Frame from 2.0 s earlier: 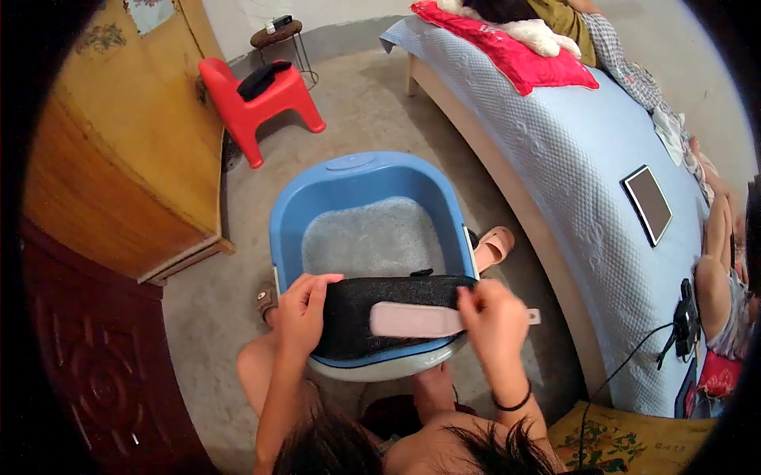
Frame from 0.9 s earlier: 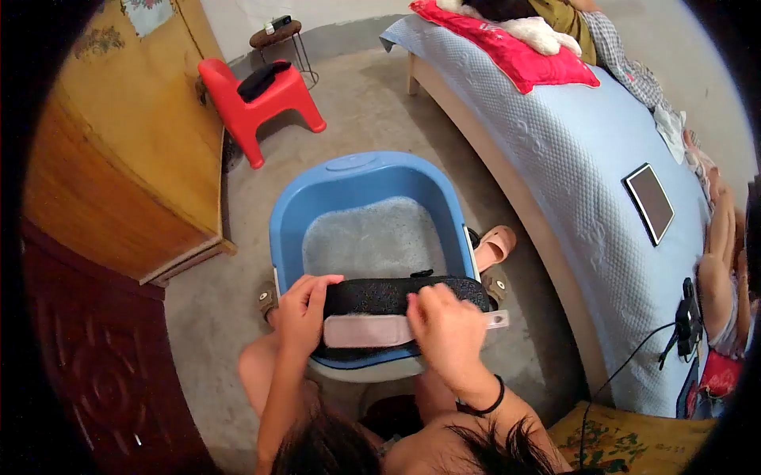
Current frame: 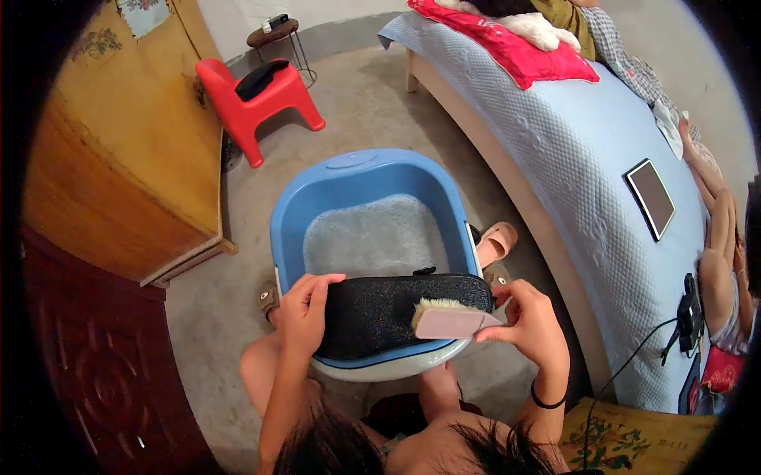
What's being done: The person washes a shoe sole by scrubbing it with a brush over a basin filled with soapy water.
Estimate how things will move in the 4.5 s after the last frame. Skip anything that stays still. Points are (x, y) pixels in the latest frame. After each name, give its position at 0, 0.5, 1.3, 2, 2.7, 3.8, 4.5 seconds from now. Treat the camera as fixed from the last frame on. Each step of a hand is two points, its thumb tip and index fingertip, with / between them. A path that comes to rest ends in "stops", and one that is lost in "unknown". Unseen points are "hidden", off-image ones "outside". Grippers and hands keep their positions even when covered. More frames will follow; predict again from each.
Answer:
pink long-handled scrub brush: (478, 322) (479, 302) (480, 313) (474, 306) (487, 302) (465, 313) (430, 335)
right hand: (472, 339)/(497, 297) (474, 314)/(514, 307) (500, 324)/(516, 294) (526, 301)/(542, 280) (586, 264)/(568, 281) (561, 270)/(547, 283) (531, 274)/(511, 291)

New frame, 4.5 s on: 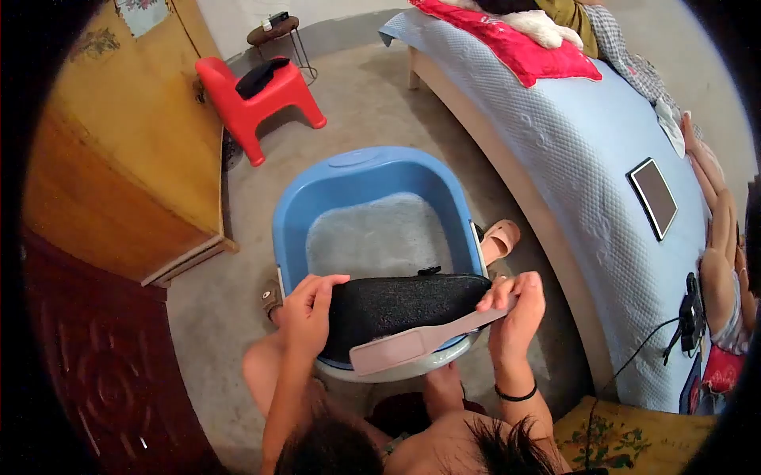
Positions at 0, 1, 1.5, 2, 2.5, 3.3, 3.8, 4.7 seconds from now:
pink long-handled scrub brush: (435, 336) (440, 339) (443, 339) (465, 336) (500, 333) (482, 304) (476, 306) (421, 328)
right hand: (536, 274)/(516, 292) (532, 272)/(512, 290) (529, 275)/(515, 290) (548, 268)/(529, 284) (576, 266)/(563, 273) (572, 268)/(557, 277) (572, 267)/(553, 277) (519, 275)/(504, 288)

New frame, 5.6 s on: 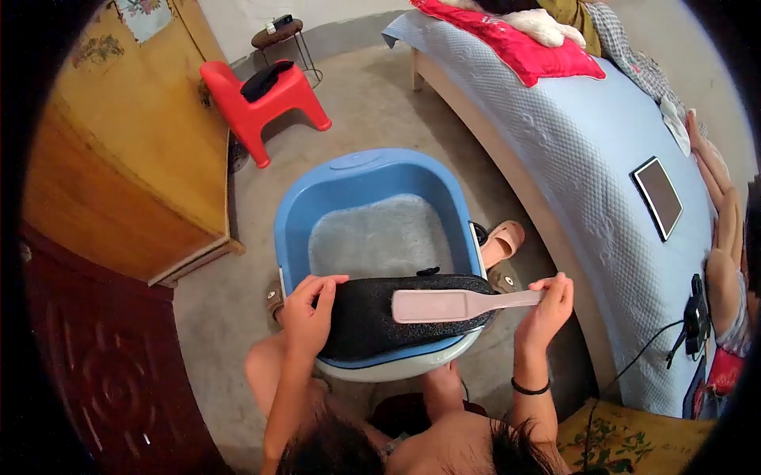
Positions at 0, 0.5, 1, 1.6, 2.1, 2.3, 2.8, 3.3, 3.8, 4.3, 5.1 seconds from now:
pink long-handled scrub brush: (472, 304) (478, 303) (464, 307) (472, 303) (462, 307) (456, 312) (473, 299) (469, 298) (468, 299) (453, 304) (420, 317)
right hand: (561, 274)/(544, 286) (565, 270)/(547, 283) (551, 271)/(538, 284) (557, 269)/(544, 285) (548, 267)/(536, 283) (536, 277)/(526, 295) (549, 267)/(543, 285) (546, 260)/(542, 282) (542, 262)/(538, 281) (528, 264)/(522, 282) (492, 278)/(493, 295)

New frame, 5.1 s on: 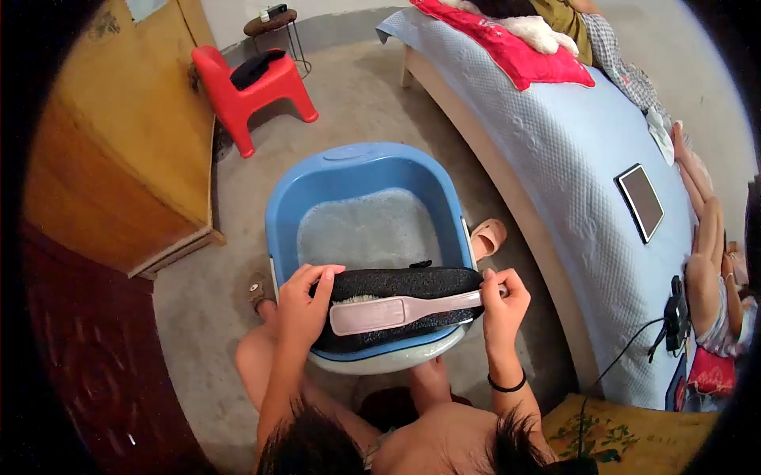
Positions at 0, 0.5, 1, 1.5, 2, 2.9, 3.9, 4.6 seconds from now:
pink long-handled scrub brush: (414, 309) (415, 306) (441, 293) (450, 284) (451, 287) (435, 297) (446, 294) (445, 298)
right hand: (484, 271)/(485, 288) (489, 264)/(493, 278) (516, 253)/(514, 272) (518, 247)/(515, 264) (521, 253)/(519, 270) (504, 258)/(507, 272) (516, 253)/(516, 265) (511, 261)/(511, 275)

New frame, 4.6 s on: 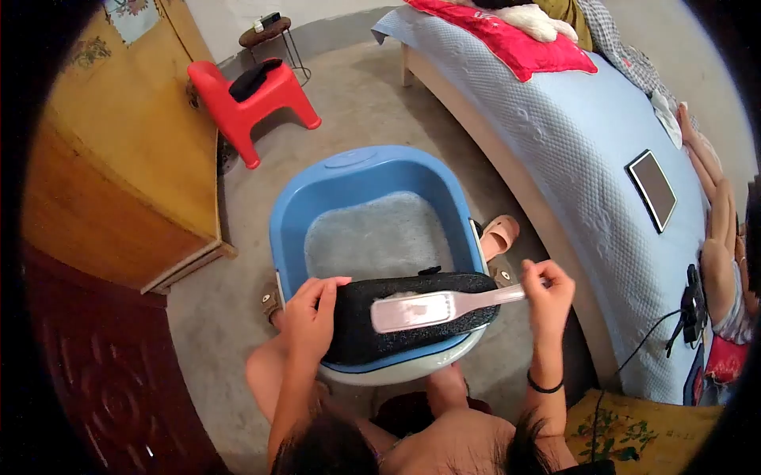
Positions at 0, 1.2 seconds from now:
pink long-handled scrub brush: (455, 304) (422, 318)
right hand: (522, 262)/(523, 277) (485, 276)/(492, 286)

